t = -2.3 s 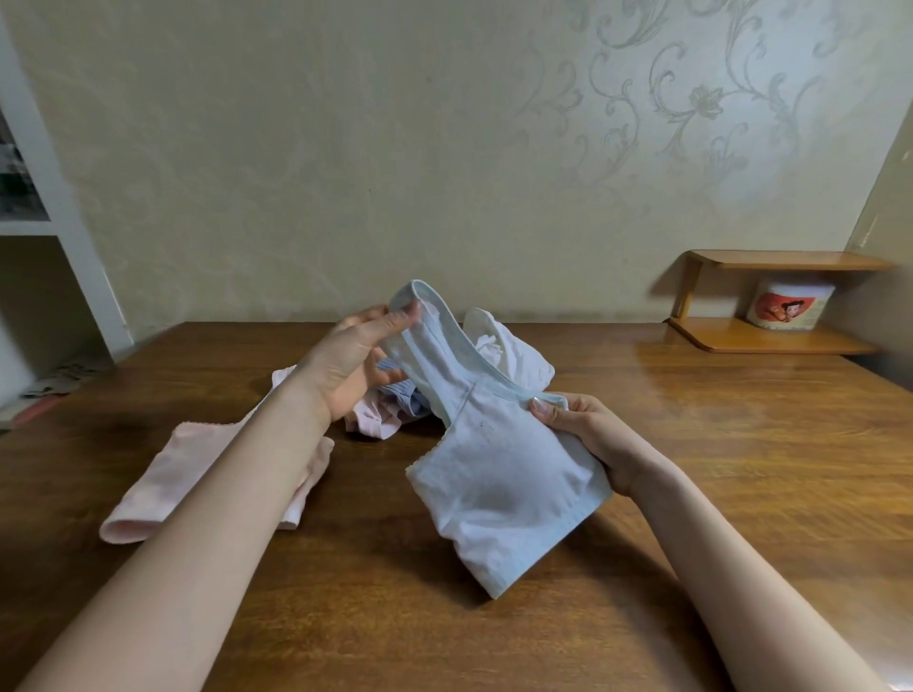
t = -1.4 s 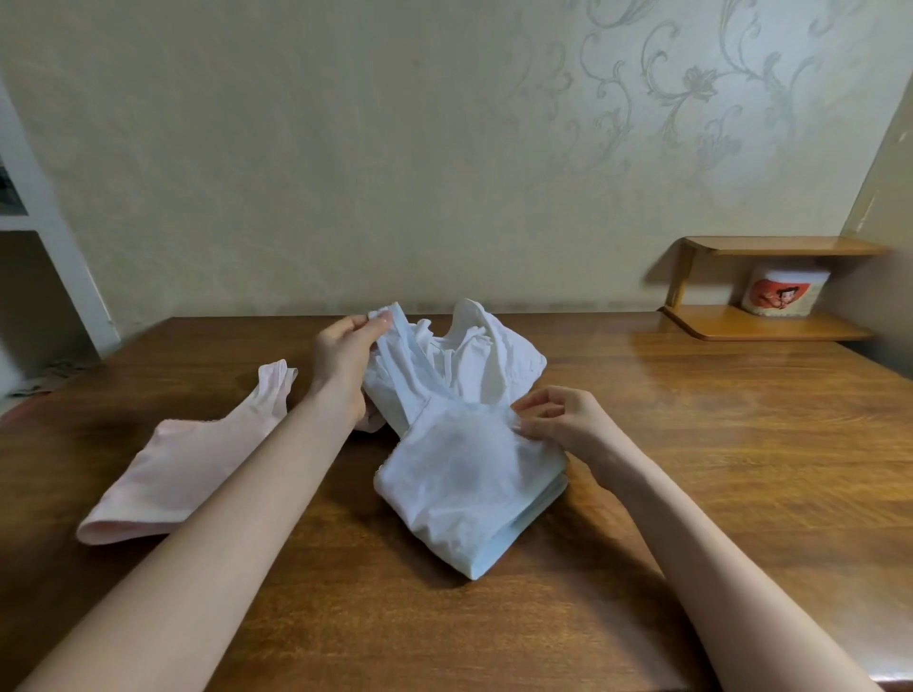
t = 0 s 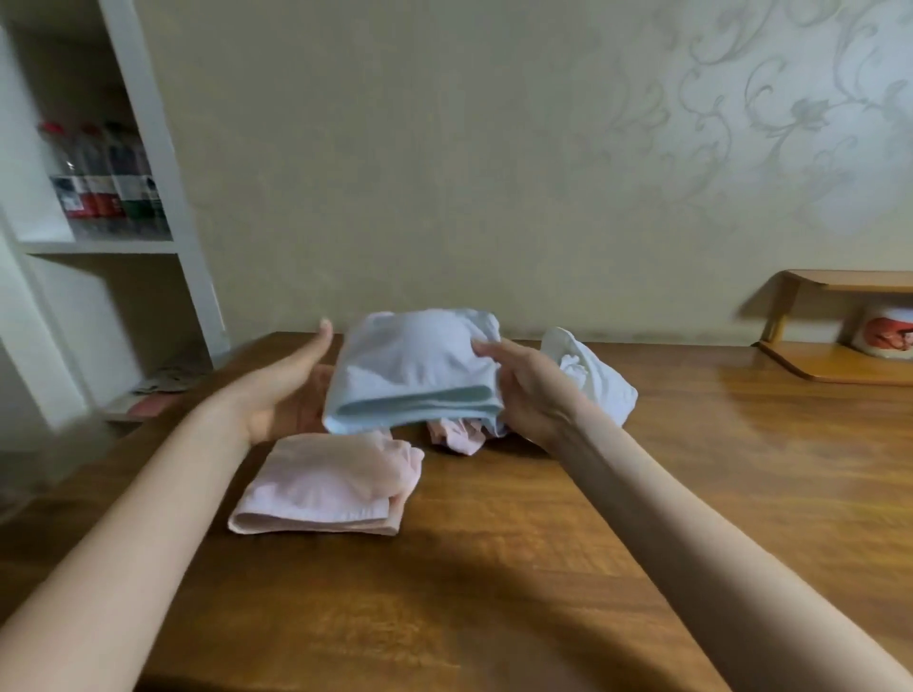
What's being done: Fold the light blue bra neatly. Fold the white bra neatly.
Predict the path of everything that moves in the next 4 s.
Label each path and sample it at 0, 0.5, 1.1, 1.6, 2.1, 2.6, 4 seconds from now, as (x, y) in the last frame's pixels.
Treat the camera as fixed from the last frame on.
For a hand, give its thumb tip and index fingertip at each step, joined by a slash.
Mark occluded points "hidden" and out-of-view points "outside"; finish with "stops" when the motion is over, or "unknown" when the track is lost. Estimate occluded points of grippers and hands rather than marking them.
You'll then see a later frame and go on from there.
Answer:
light blue bra: (415, 371) (330, 419) (353, 465) (345, 461) (333, 461) stops
white bra: (592, 378) (592, 378) (592, 378) (592, 378) (592, 378) (584, 402) (642, 480)
left hand: (340, 322)/(380, 371) (298, 421)/(305, 408) (376, 474)/(387, 428) (380, 493)/(395, 443) (385, 485)/(401, 439) (451, 461)/(444, 417) (587, 462)/(556, 443)
right hand: (460, 349)/(449, 350) (402, 423)/(394, 392) (416, 423)/(410, 393) (357, 373)/(359, 372) (435, 349)/(410, 337) (562, 387)/(563, 379) (698, 412)/(682, 405)

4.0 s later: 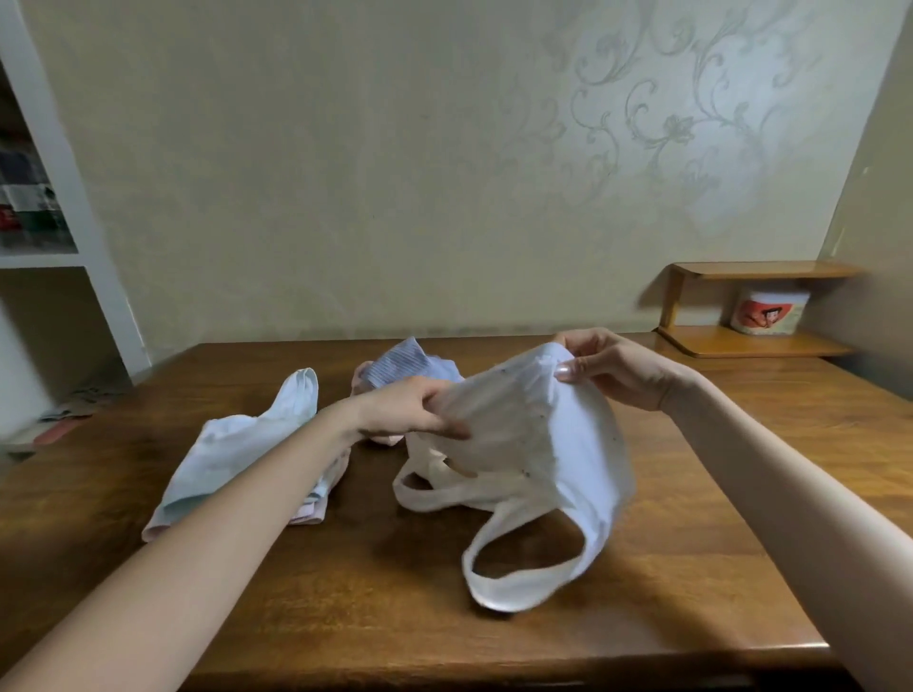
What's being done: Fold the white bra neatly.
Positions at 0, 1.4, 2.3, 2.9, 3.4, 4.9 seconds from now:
white bra: (535, 449) (514, 440) (543, 478) (545, 484) (548, 511) (552, 481)
left hand: (482, 436)/(461, 424) (495, 282)/(527, 258) (447, 445)/(401, 454) (439, 432)/(450, 429) (486, 435)/(489, 425) (655, 548)/(708, 538)
right hand: (559, 381)/(554, 378) (493, 346)/(491, 312) (651, 422)/(670, 439) (657, 499)/(641, 469) (518, 433)/(521, 424) (615, 367)/(615, 371)

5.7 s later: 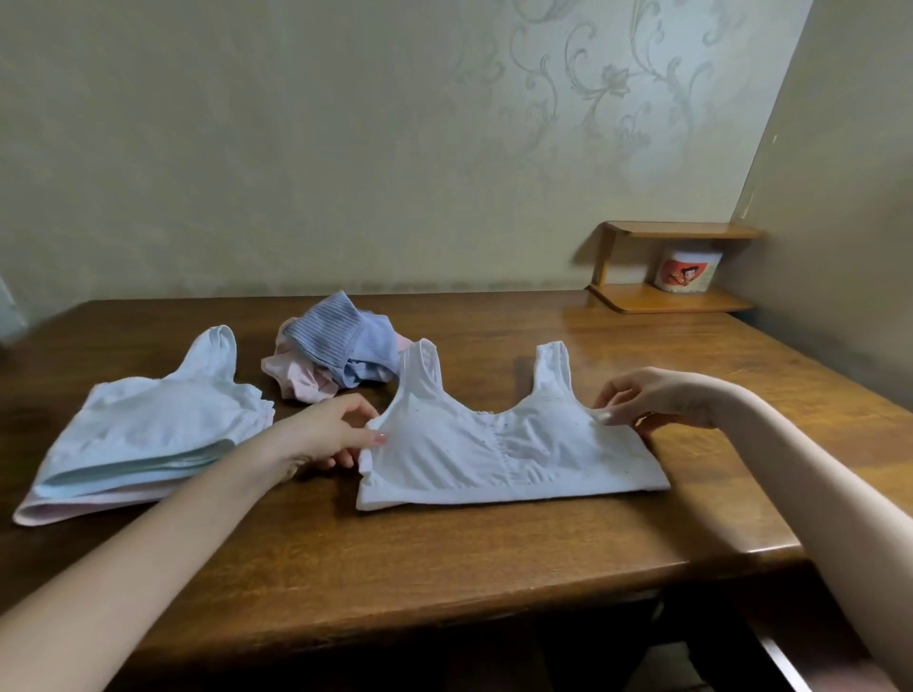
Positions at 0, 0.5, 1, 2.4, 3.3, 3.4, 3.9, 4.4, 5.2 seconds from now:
white bra: (502, 449) (486, 435) (490, 420) (483, 336) (439, 458) (403, 476) (408, 459) (460, 378) (490, 415)
left hand: (388, 431)/(379, 424) (346, 398)/(340, 388) (381, 426)/(389, 388) (361, 292)/(357, 310) (420, 320)/(440, 371) (425, 330)/(427, 367) (374, 405)/(376, 388) (423, 396)/(427, 394) (378, 383)/(372, 405)
right hand: (598, 429)/(598, 418) (608, 408)/(592, 400) (635, 410)/(604, 384) (588, 264)/(580, 280) (415, 369)/(412, 371) (375, 391)/(371, 396) (416, 399)/(415, 383) (466, 308)/(460, 299) (521, 387)/(519, 387)

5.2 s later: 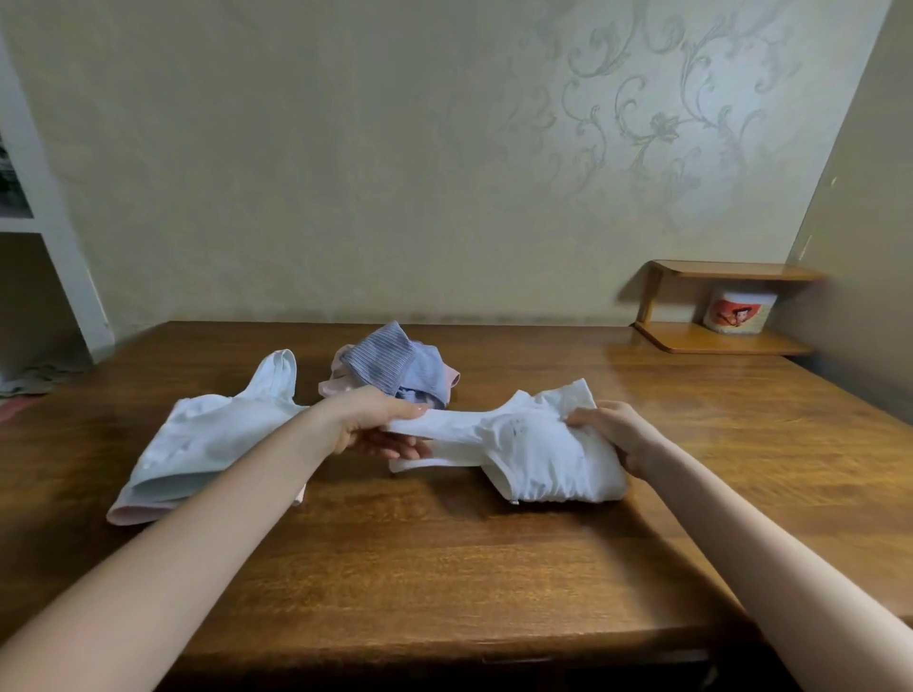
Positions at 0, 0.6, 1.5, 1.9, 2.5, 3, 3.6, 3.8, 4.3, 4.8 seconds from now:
light blue bra: (207, 439) (207, 439) (207, 439) (207, 439) (207, 439) (207, 439) (187, 503) (175, 500) stops
white bra: (535, 449) (477, 391) (460, 402) (441, 438) (266, 367) (241, 412) (208, 470) (206, 470) (220, 435) (227, 441)
pink bra: (140, 514) (140, 514) (140, 514) (140, 514) (140, 514) (140, 514) (162, 539) (173, 519) stops
left hand: (429, 412)/(421, 433) (469, 369)/(473, 350) (424, 352)/(433, 344) (429, 364)/(439, 366) (209, 339)/(225, 331) (191, 388)/(195, 387) (231, 483)/(252, 475) (257, 423)/(237, 412) (255, 459)/(222, 388) (252, 459)/(214, 386)
right hand: (566, 423)/(564, 423) (514, 413)/(515, 390) (513, 399)/(461, 386) (468, 347)/(442, 355) (298, 282)/(300, 269) (291, 355)/(296, 349) (304, 377)/(290, 364) (308, 378)/(309, 376) (317, 343)/(305, 334) (308, 374)/(293, 374)

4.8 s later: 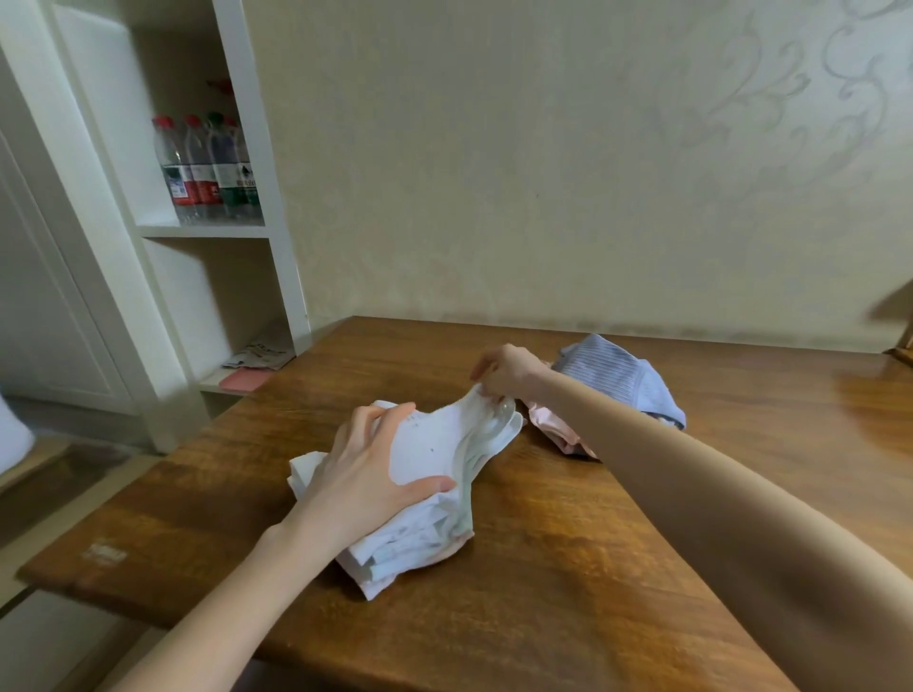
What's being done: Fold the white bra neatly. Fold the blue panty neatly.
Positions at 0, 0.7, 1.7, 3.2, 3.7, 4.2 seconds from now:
white bra: (424, 449) (415, 460) (417, 462) (444, 438) stops
blue ribbed panty: (621, 378) (621, 378) (621, 378) (742, 406) (811, 491) (768, 419)
left hand: (453, 475)/(416, 393) (455, 481)/(413, 394) (452, 480)/(411, 398) (686, 358)/(667, 352) (737, 349)/(755, 345) (668, 296)/(665, 282)
right hand: (488, 384)/(472, 382) (485, 374)/(478, 376) (497, 366)/(490, 354) (739, 355)/(728, 363) (758, 357)/(722, 375) (803, 405)/(798, 406)

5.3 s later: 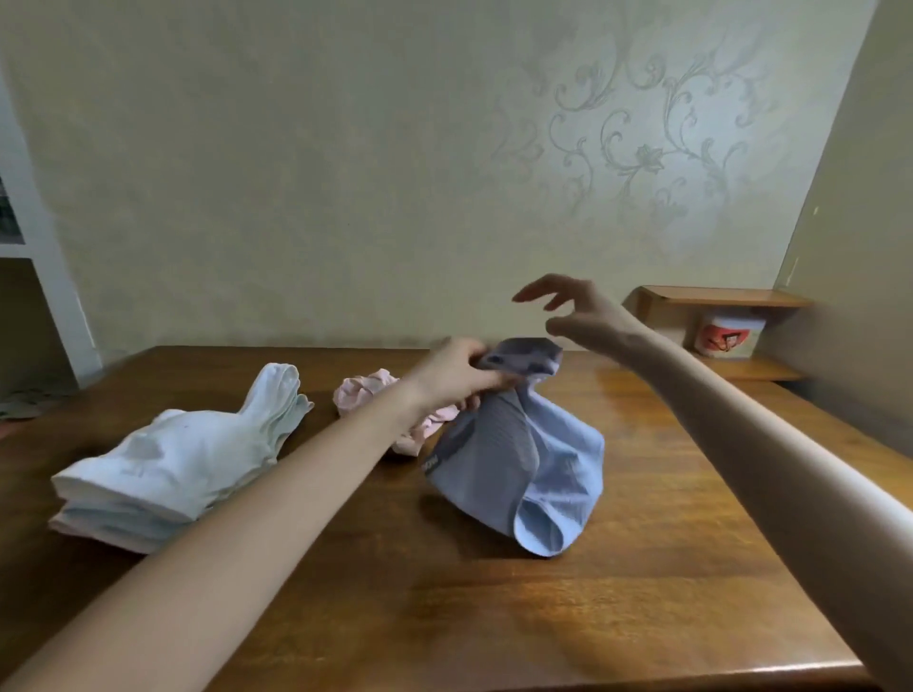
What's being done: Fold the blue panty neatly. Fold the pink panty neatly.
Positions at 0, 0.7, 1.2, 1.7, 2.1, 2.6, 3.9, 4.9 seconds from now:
blue ribbed panty: (521, 457) (490, 448) (516, 428) (508, 405) (495, 465) (489, 516) (511, 508) (487, 508)
left hand: (518, 381)/(513, 376) (453, 361)/(445, 381) (406, 367)/(375, 377) (380, 300)/(363, 311) (379, 362)/(379, 338) (470, 632)/(491, 535) (483, 449)/(483, 442) (459, 457)/(447, 434)
right hand: (550, 328)/(520, 305) (518, 368)/(509, 362) (600, 326)/(624, 344) (663, 310)/(662, 324) (609, 369)/(608, 344) (509, 672)/(474, 541) (516, 448)/(504, 432) (493, 433)/(484, 421)

